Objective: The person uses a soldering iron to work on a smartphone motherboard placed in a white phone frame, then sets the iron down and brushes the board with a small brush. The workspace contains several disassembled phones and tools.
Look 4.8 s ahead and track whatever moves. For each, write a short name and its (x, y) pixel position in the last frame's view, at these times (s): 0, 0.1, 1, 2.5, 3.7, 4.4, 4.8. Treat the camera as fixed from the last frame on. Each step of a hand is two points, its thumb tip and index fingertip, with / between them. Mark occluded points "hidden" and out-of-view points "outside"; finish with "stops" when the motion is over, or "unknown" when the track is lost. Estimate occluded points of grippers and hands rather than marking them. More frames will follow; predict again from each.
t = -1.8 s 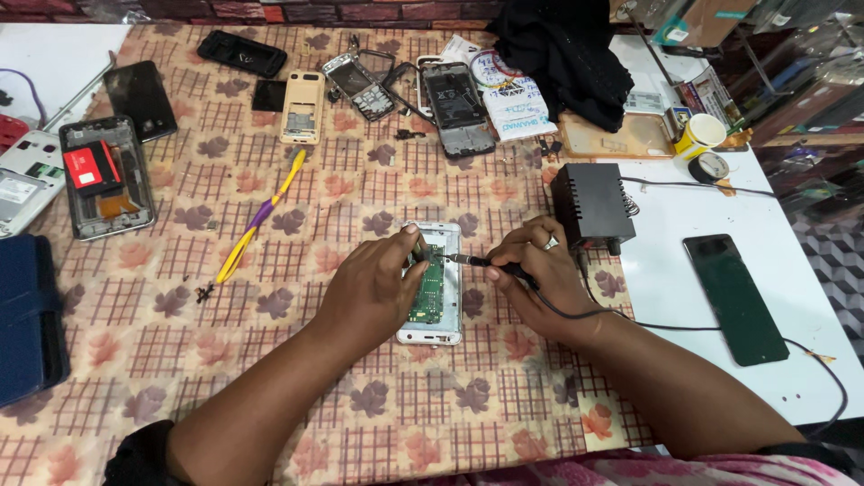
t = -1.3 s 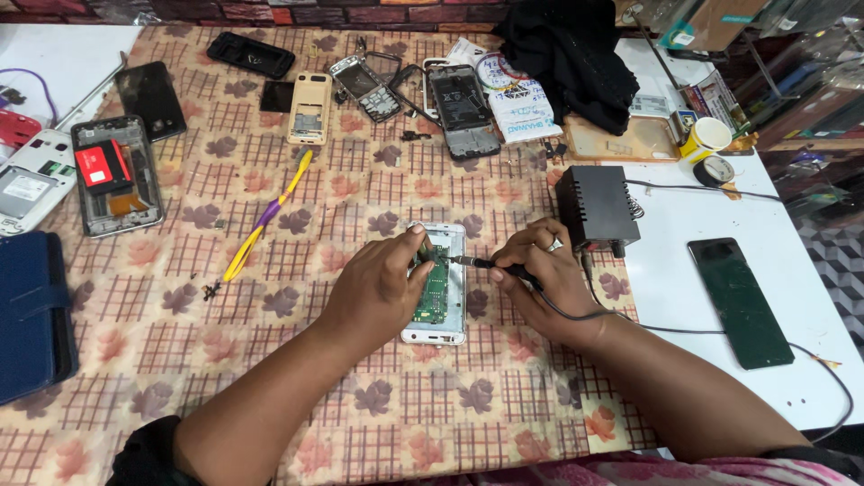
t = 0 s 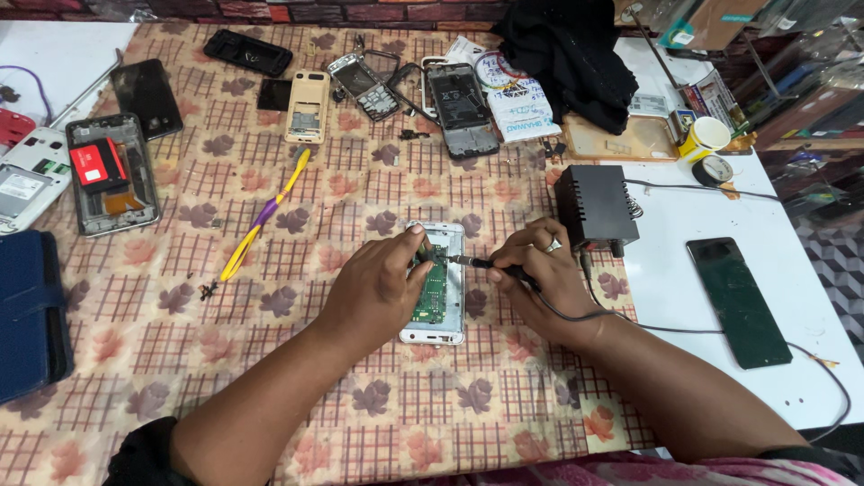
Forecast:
black corded soldering iron: (497, 266) (501, 263) (496, 265) (498, 264) (499, 262) (509, 257) (517, 248)
right hand: (494, 273)/(501, 266) (498, 268)/(505, 262) (492, 273)/(498, 267) (494, 270)/(501, 259) (499, 270)/(504, 261) (504, 263)/(513, 255) (509, 254)/(522, 246)

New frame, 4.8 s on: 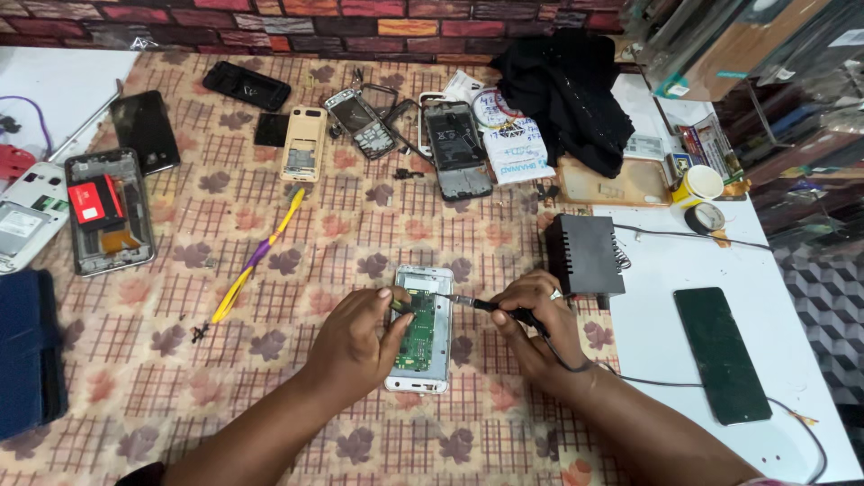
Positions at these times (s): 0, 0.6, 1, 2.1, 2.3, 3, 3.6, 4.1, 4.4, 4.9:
right hand: (492, 313)/(504, 308) (512, 300)/(518, 290) (496, 306)/(506, 303) (490, 307)/(501, 305) stops

